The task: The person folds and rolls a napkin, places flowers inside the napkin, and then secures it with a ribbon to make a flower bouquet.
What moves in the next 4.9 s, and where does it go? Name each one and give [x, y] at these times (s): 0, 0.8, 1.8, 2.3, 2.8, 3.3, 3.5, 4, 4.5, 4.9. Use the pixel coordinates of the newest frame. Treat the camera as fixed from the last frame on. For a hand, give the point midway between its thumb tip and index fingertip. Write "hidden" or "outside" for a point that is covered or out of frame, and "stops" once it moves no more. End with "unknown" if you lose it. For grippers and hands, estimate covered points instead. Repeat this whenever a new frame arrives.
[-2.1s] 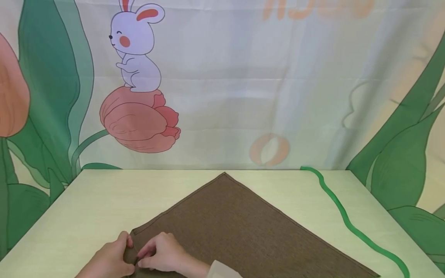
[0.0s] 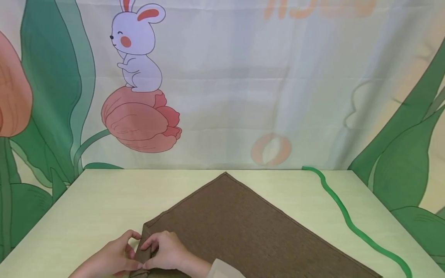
left hand: [150, 243] [155, 244] [161, 244] [173, 239] [182, 244] [177, 246] [174, 248] [174, 250] [177, 241] [181, 223]
right hand: [149, 249] [156, 251] [163, 246] [171, 240] [175, 244] [177, 249] stops

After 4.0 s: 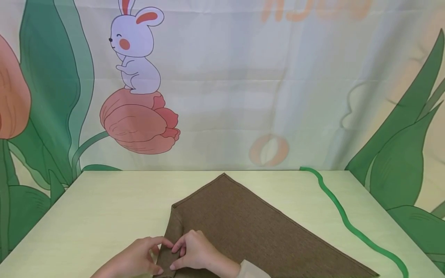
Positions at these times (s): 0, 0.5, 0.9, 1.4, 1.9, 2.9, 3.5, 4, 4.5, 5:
left hand: [173, 251] [176, 241] [180, 224] [176, 217] [174, 227] [178, 226] [189, 223] [199, 225] [197, 241] [197, 244]
right hand: [177, 251] [177, 251] [177, 251] [177, 251] [176, 249] [178, 243] [188, 240] [197, 243] [195, 249] [196, 251]

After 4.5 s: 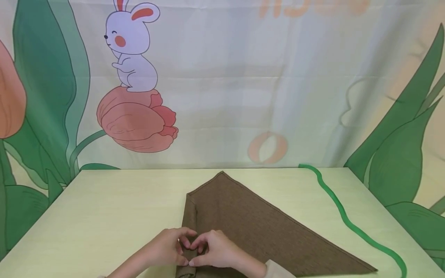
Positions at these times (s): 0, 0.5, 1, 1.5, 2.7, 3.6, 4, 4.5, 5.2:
left hand: [196, 240] [196, 243] [198, 226] [197, 216] [188, 227] [205, 233] [215, 231] [219, 238] [213, 241]
right hand: [194, 247] [195, 249] [195, 250] [195, 250] [194, 251] [203, 246] [214, 238] [218, 242] [216, 247]

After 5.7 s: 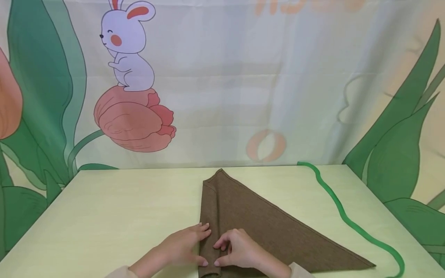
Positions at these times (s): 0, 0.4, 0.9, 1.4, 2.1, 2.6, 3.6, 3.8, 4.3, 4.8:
brown cloth napkin: [248, 230] [248, 230] [250, 229] [252, 229] [254, 229] stops
left hand: [211, 239] [210, 240] [217, 237] [223, 232] [238, 237] [234, 243] [233, 243] [232, 233] [233, 202] [229, 180]
right hand: [215, 247] [216, 246] [218, 245] [224, 238] [230, 234] [234, 241] stops

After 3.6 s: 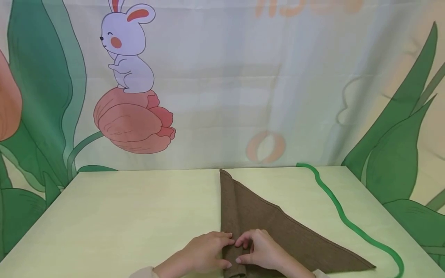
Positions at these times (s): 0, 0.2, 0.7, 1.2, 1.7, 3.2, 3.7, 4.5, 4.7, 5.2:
brown cloth napkin: [256, 229] [256, 229] [256, 228] [256, 228] [255, 229] [237, 225] [240, 224] stops
left hand: [232, 244] [231, 235] [233, 204] [229, 181] [224, 210] [226, 236] [238, 237] [233, 239] stops
right hand: [234, 244] [234, 245] [234, 245] [235, 246] [234, 245] [224, 237] [234, 232] [235, 242] stops

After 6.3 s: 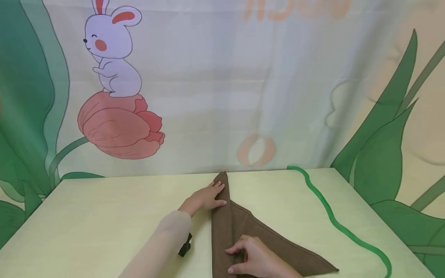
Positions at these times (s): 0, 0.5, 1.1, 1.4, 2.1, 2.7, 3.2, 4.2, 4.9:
brown cloth napkin: [232, 232] [230, 235] [222, 234] [218, 237] [225, 236] [224, 237] [220, 235] [218, 229] [225, 224]
left hand: [225, 189] [220, 222] [219, 238] [214, 237] [233, 248] [218, 252] [218, 251] [219, 237] [234, 235]
right hand: [227, 251] [225, 251] [219, 250] [215, 253] [227, 250] [225, 254] [225, 252] [222, 243] [232, 233]

